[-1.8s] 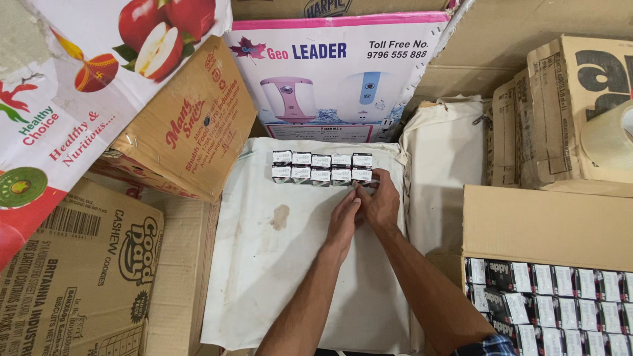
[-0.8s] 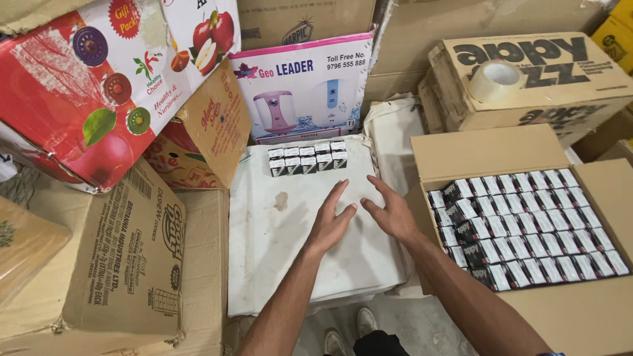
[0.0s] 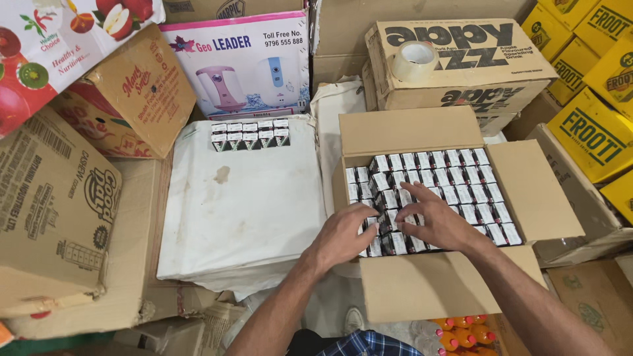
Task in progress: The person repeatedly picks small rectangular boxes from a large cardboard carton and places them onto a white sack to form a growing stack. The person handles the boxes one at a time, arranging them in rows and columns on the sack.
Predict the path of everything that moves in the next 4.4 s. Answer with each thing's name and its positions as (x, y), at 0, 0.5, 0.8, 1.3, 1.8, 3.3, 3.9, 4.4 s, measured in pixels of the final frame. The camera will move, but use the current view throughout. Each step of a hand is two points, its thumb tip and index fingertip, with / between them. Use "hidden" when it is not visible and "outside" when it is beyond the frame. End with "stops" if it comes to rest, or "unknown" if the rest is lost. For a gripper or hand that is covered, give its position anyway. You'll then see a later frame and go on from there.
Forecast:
small black drink carton with white top: (395, 243) (398, 241) (399, 239) (367, 217) (292, 190) (284, 146) stops
left hand: (376, 224)/(378, 213) (414, 246)/(389, 226) (406, 244)/(388, 221) (370, 227)/(351, 187) (290, 194)/(275, 178) (266, 149)/(276, 156) (270, 179)/(270, 163) (288, 184)/(294, 158)
right hand: (402, 226)/(397, 222) (413, 247)/(407, 250) (414, 249)/(404, 251) (393, 237)/(387, 221) (302, 204)/(300, 182) (288, 157)/(294, 148) (283, 171)/(293, 154) (316, 179)/(319, 153)

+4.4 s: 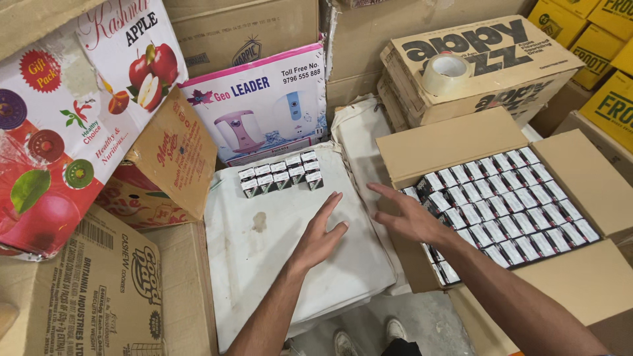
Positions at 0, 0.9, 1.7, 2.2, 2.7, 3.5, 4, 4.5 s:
small black drink carton with white top: (494, 257) (480, 259) (469, 260) (444, 245) (368, 237) (324, 212) (317, 188) (315, 189)
left hand: (346, 227)/(342, 196) (477, 264)/(484, 254) (501, 262)/(476, 280) (477, 252)/(449, 249) (371, 247)/(357, 229) (298, 211)/(315, 212) (297, 190)/(309, 191) (297, 195)/(306, 196)
right hand: (375, 216)/(367, 186) (496, 254)/(499, 255) (502, 264)/(488, 267) (471, 259)/(448, 234) (382, 250)/(377, 226) (333, 218)/(330, 204) (326, 195)/(322, 184) (326, 199)/(328, 185)

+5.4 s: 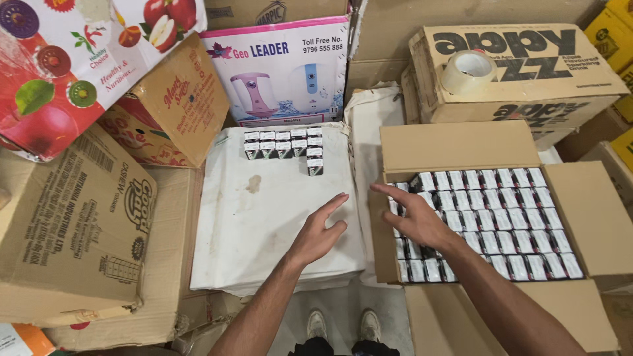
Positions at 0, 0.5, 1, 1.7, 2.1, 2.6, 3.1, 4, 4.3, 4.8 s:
small black drink carton with white top: (461, 270) (461, 270) (476, 266) (466, 257) (402, 228) (322, 207) (316, 196) (317, 174) stops
left hand: (342, 225)/(347, 197) (453, 269)/(452, 265) (486, 279)/(457, 283) (482, 263)/(459, 272) (400, 237)/(392, 216) (310, 204)/(312, 204) (293, 190)/(308, 196) (289, 171)/(307, 175) (307, 187)/(303, 179) (314, 210)/(315, 188)
right hand: (384, 213)/(371, 185) (485, 259)/(469, 249) (500, 275)/(483, 273) (483, 267)/(472, 241) (411, 245)/(406, 215) (334, 216)/(328, 197) (325, 206)/(326, 192) (327, 185)/(326, 173) (324, 190)/(331, 182) (335, 199)/(334, 172)

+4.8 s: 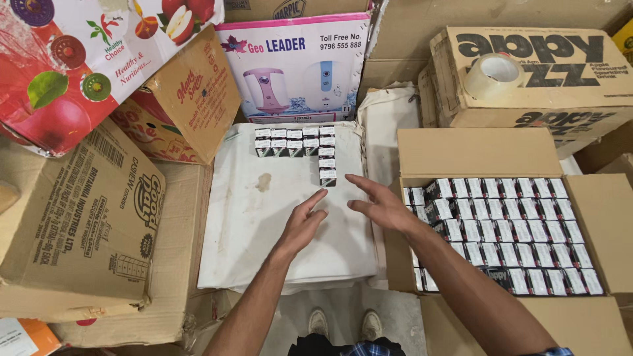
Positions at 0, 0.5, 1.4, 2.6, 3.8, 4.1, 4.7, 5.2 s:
small black drink carton with white top: (511, 281) (511, 281) (504, 283) (402, 224) (329, 198) (328, 189) stops
left hand: (325, 213)/(326, 190) (422, 248)/(430, 221) (514, 295)/(507, 269) (402, 237)/(389, 214) (306, 194)/(321, 197) (307, 186)/(321, 190) (315, 194)/(316, 190) (336, 218)/(331, 184)
right hand: (348, 203)/(347, 174) (480, 245)/(465, 214) (528, 296)/(513, 290) (409, 239)/(411, 210) (338, 206)/(338, 194) (339, 197)/(339, 187) (342, 200)/(349, 177) (368, 197)/(366, 168)

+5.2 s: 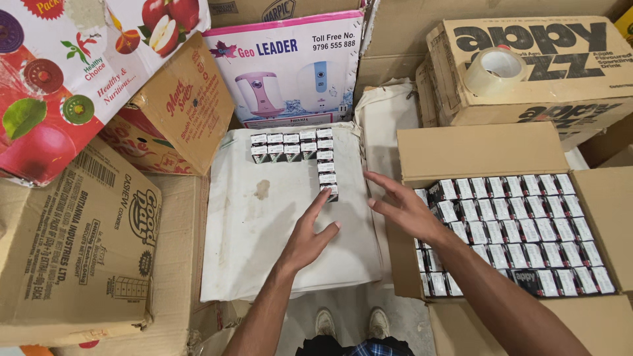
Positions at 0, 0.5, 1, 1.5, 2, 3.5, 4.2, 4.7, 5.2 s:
small black drink carton with white top: (541, 283) (541, 283) (541, 283) (544, 282) (540, 281) (352, 201) (330, 215) (331, 203) (331, 203)
left hand: (336, 225)/(330, 189) (440, 276)/(441, 228) (526, 301)/(527, 275) (538, 302)/(530, 266) (555, 298)/(535, 268) (352, 207)/(336, 190) (316, 222)/(319, 215) (317, 209)/(321, 202) (316, 210)/(313, 196)
right hand: (368, 202)/(365, 171) (471, 265)/(462, 221) (549, 283)/(535, 248) (562, 301)/(545, 281) (564, 293)/(544, 266) (361, 216)/(362, 191) (335, 224)/(338, 208) (335, 211)/(339, 196) (347, 208)/(349, 191)

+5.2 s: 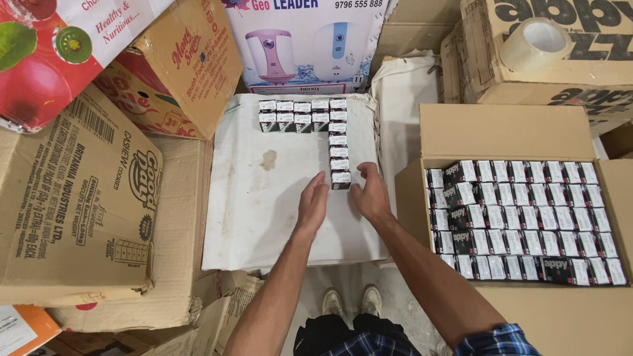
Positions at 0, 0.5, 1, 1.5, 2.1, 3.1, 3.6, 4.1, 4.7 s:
small black drink carton with white top: (561, 269) (561, 269) (561, 269) (579, 272) (565, 269) (545, 245) (421, 209) (344, 205) (340, 199)
left hand: (326, 186)/(322, 172) (377, 208)/(382, 177) (516, 263)/(524, 247) (566, 281)/(572, 270) (595, 284)/(565, 243) (562, 273)/(524, 212) (422, 220)/(408, 197) (335, 203)/(342, 198) (329, 192)/(332, 195)
right hand: (357, 186)/(360, 169) (425, 201)/(424, 169) (571, 258)/(562, 236) (600, 290)/(582, 267) (597, 290)/(574, 259) (554, 265)/(553, 230) (432, 227)/(433, 200) (346, 215)/(353, 196) (344, 208)/(352, 193)

